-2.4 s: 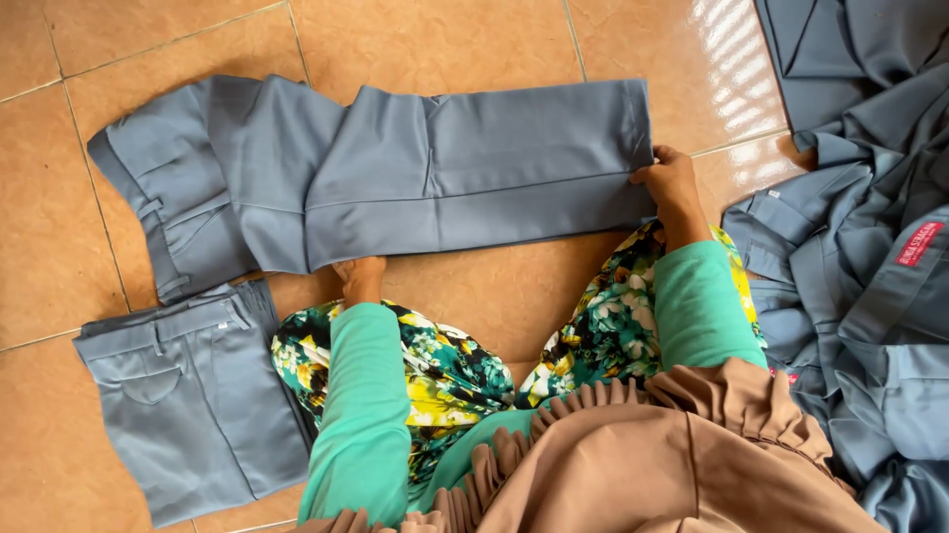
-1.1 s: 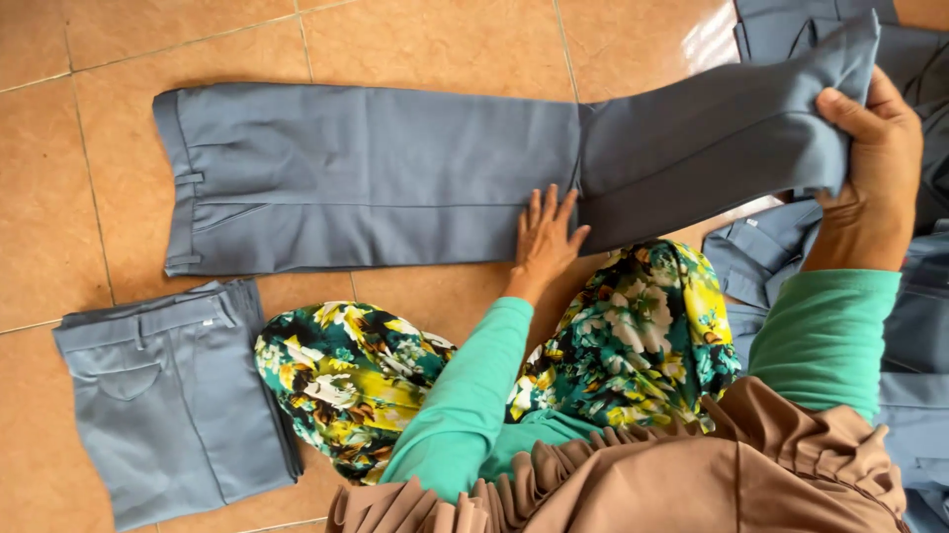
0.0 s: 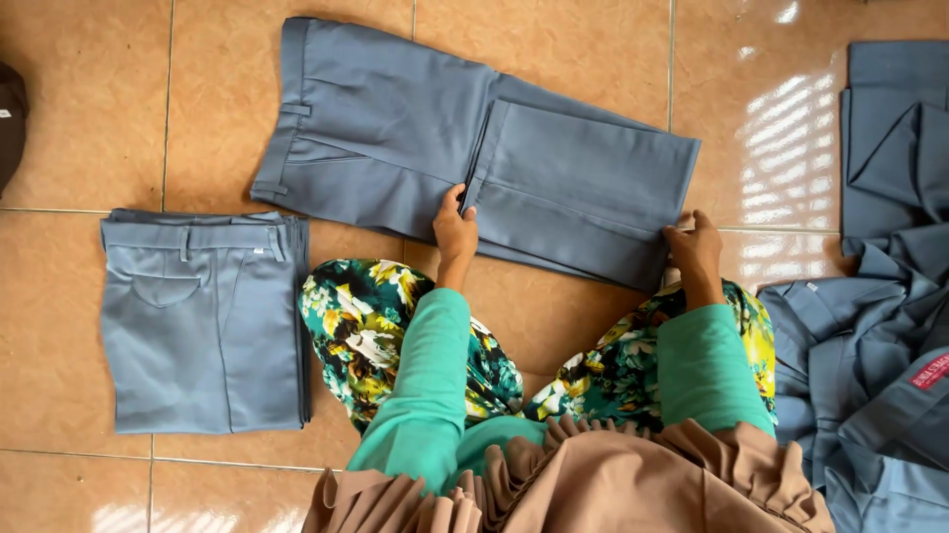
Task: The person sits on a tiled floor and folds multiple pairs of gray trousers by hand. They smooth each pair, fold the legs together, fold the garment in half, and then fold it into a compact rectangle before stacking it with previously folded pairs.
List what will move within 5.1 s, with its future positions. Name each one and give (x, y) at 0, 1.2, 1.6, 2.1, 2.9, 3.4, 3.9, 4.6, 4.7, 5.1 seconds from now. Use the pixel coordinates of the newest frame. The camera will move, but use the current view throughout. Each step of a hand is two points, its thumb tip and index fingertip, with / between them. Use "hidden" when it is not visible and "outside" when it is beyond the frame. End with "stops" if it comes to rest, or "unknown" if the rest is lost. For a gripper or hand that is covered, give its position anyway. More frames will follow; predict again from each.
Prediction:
gray trousers: (482, 160) (505, 216) (525, 194) (553, 198) (553, 202) (549, 196) (503, 213) (537, 192) (541, 192) (535, 200)
left hand: (471, 209)/(461, 186) (565, 302)/(564, 316) (575, 318)/(581, 316) (474, 228)/(464, 221) (462, 248)/(460, 228) (465, 240)/(423, 229) (437, 253)/(427, 254) (551, 284)/(535, 325) (531, 278)/(531, 328) (529, 273)/(502, 274)
right hand: (665, 226)/(694, 209) (530, 163)/(538, 120) (568, 264)/(580, 228) (585, 277)/(598, 231) (589, 274)/(597, 232) (546, 299)/(572, 238) (558, 303)/(543, 249) (546, 269)/(546, 266) (550, 267)/(552, 264) (562, 256)/(562, 257)

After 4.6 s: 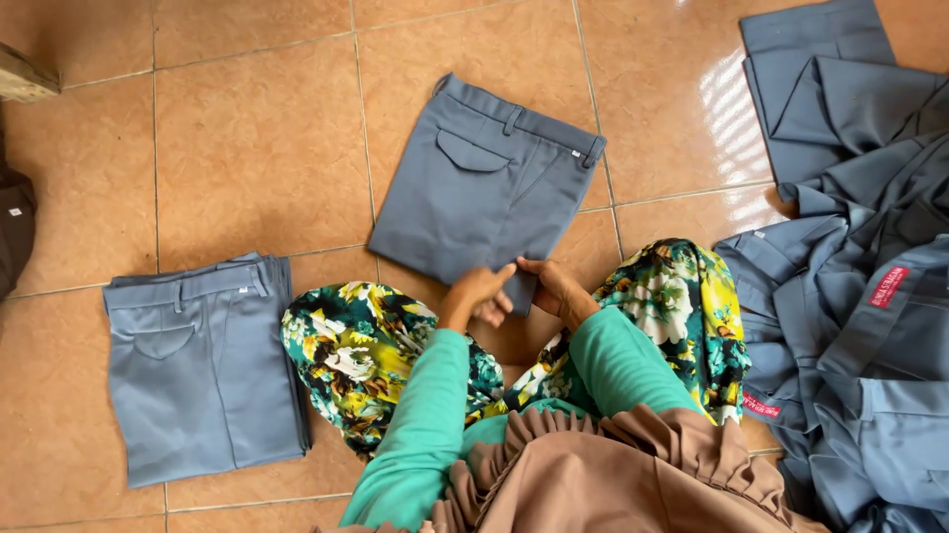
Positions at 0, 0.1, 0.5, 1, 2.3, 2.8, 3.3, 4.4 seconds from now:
gray trousers: (489, 190) (490, 186) (486, 194) (480, 231) (198, 379) (186, 382) stops
left hand: (517, 269)/(511, 312) (497, 266)/(509, 316) (494, 261)/(474, 271) (459, 261)/(438, 249) (232, 453)/(208, 464) (236, 415)/(177, 409) (249, 350)/(210, 350) (421, 227)/(386, 206)
right hand: (513, 258)/(517, 259) (515, 255)/(521, 255) (522, 241)/(528, 247) (580, 163)/(596, 177) (281, 291)/(287, 249) (262, 301)/(231, 266) (263, 327)/(230, 295) (449, 227)/(452, 182)

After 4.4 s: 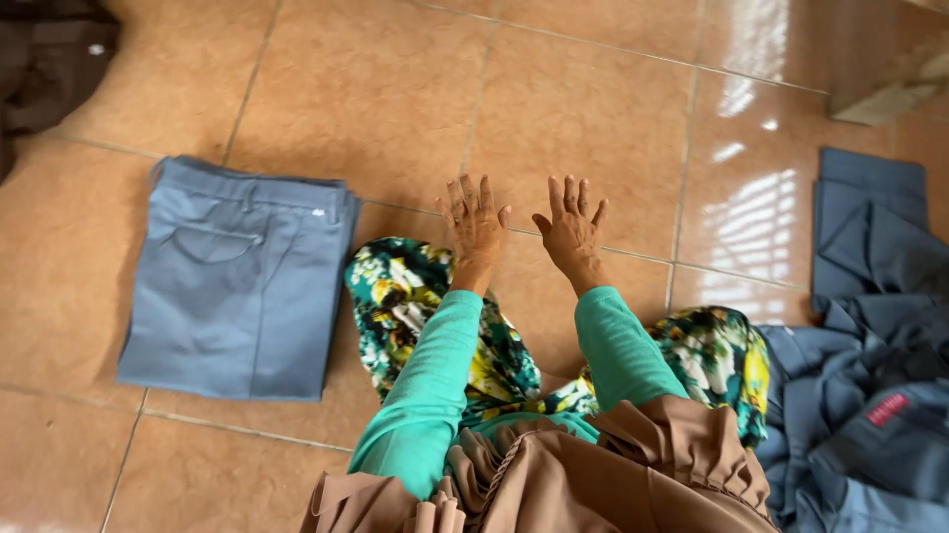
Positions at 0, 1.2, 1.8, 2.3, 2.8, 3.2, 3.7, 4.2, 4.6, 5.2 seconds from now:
gray trousers: (890, 466) (890, 466) outside outside outside outside outside (913, 335) (890, 289) (842, 287)
left hand: (508, 208)/(483, 177) (806, 435)/(818, 406) (901, 457)/(858, 398) (752, 236)/(768, 222) (800, 259)/(815, 248) (851, 274)/(885, 223) (767, 248)/(793, 179) (678, 285)/(680, 247) (646, 238)/(650, 219) (619, 267)/(637, 230)
right hand: (534, 218)/(553, 178) (880, 481)/(897, 458) (826, 468)/(885, 450) (948, 417)/outside (888, 318)/(944, 322) (894, 285)/(909, 273) (807, 282)/(811, 260) (778, 228)/(801, 209) (755, 201)/(760, 192) (718, 225)/(702, 236)

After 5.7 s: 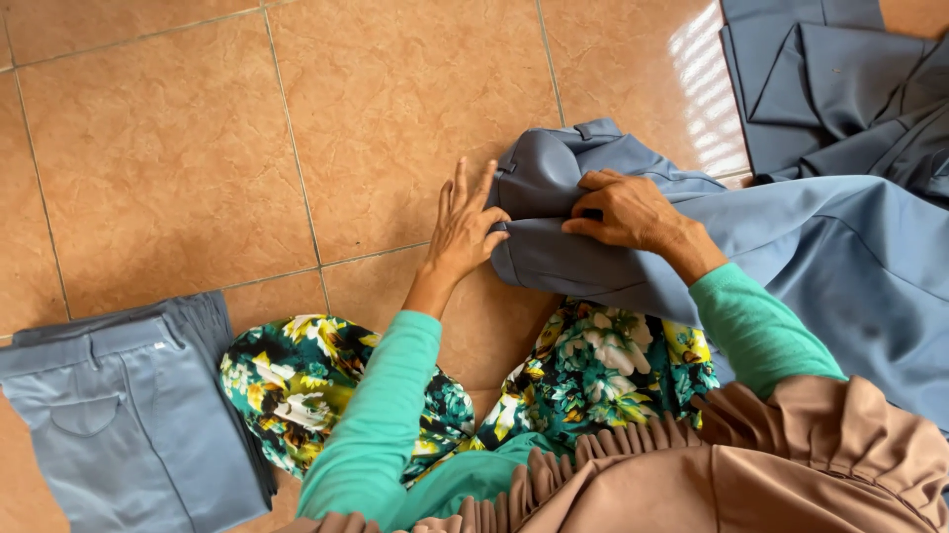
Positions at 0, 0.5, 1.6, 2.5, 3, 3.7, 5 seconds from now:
gray trousers: (727, 244) (744, 247) (543, 132) (394, 165) (383, 178) (352, 197) (318, 150)
left hand: (506, 234)/(504, 223) (483, 169)/(496, 158) (313, 204)/(313, 207) (368, 242)/(397, 275) (331, 233)/(403, 242) (250, 251)/(278, 247) (96, 165)/(133, 138)
right hand: (567, 223)/(580, 217) (642, 206)/(655, 199) (579, 190)/(570, 190) (422, 240)/(421, 226) (377, 248)/(387, 253) (466, 276)/(458, 249) (570, 149)/(590, 158)

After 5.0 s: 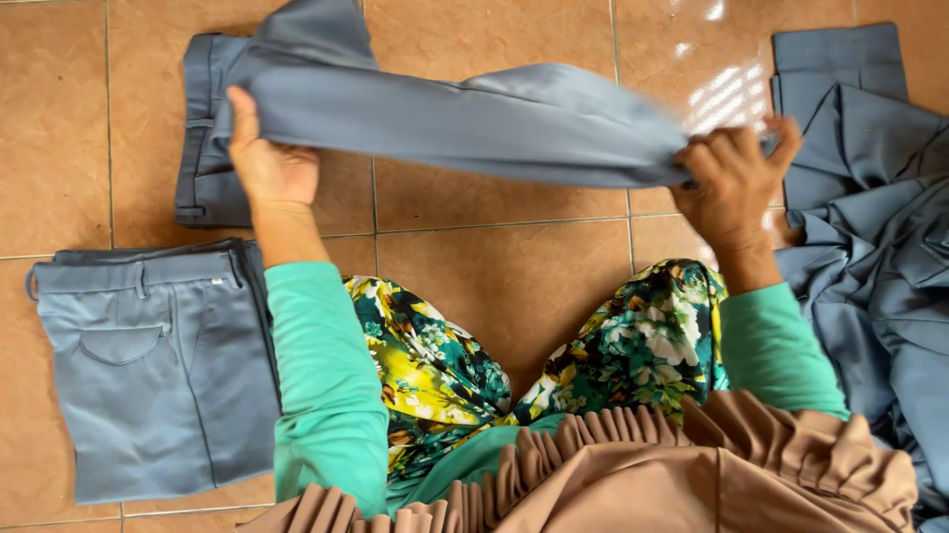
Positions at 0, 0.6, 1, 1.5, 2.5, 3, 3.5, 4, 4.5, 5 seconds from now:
gray trousers: (415, 118) (391, 170) (386, 165) (388, 168) (414, 171) (594, 174) (483, 166) (475, 167) (495, 179) (499, 201)
left hand: (235, 88)/(262, 72) (341, 216)/(311, 214) (358, 230)/(324, 230) (355, 225)/(337, 210) (442, 215)/(446, 203) (663, 248)/(666, 229) (497, 178)/(496, 187) (479, 207)/(468, 176) (488, 236)/(494, 208) (567, 288)/(560, 296)
right hand: (667, 149)/(684, 161) (591, 219)/(597, 210) (559, 218)/(571, 220) (570, 250)/(581, 257) (655, 217)/(657, 201) (898, 163)/(910, 107) (588, 179)/(605, 142) (650, 208)/(675, 198) (678, 204)/(685, 166) (497, 192)/(500, 137)

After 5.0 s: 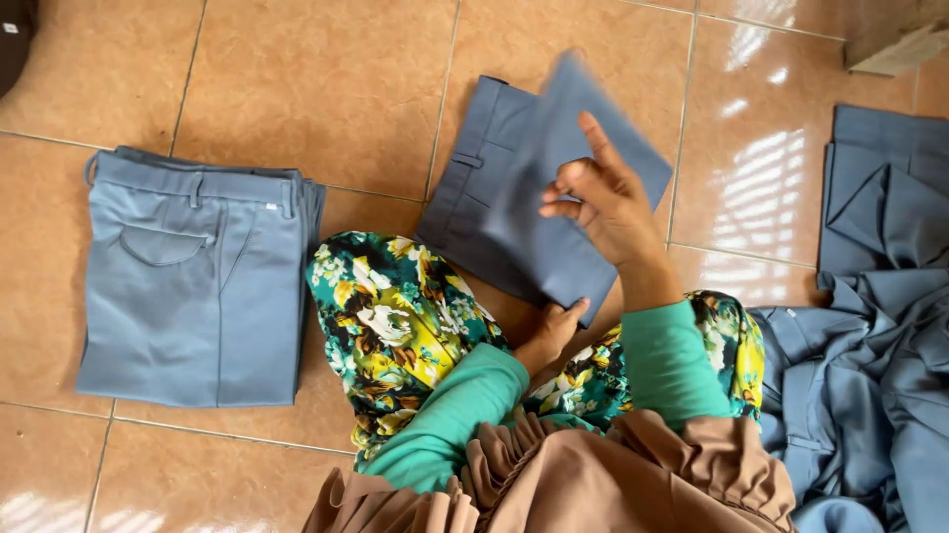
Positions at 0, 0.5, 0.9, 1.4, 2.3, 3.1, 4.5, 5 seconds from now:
gray trousers: (549, 192) (563, 201) (577, 201) (536, 197) (560, 168) (547, 237) (192, 283) (182, 284)
left hand: (589, 294)/(578, 302) (589, 332)/(588, 332) (504, 230)/(470, 210) (477, 224)/(474, 230) (574, 270)/(548, 292) (530, 296)/(507, 290) (203, 379)/(164, 396) (189, 378)/(129, 382)
right hand: (569, 170)/(580, 122) (598, 267)/(600, 227) (584, 266)/(606, 229) (543, 279)/(569, 224) (561, 249)/(559, 247) (620, 223)/(626, 227) (300, 216)/(318, 186) (310, 212)/(313, 167)

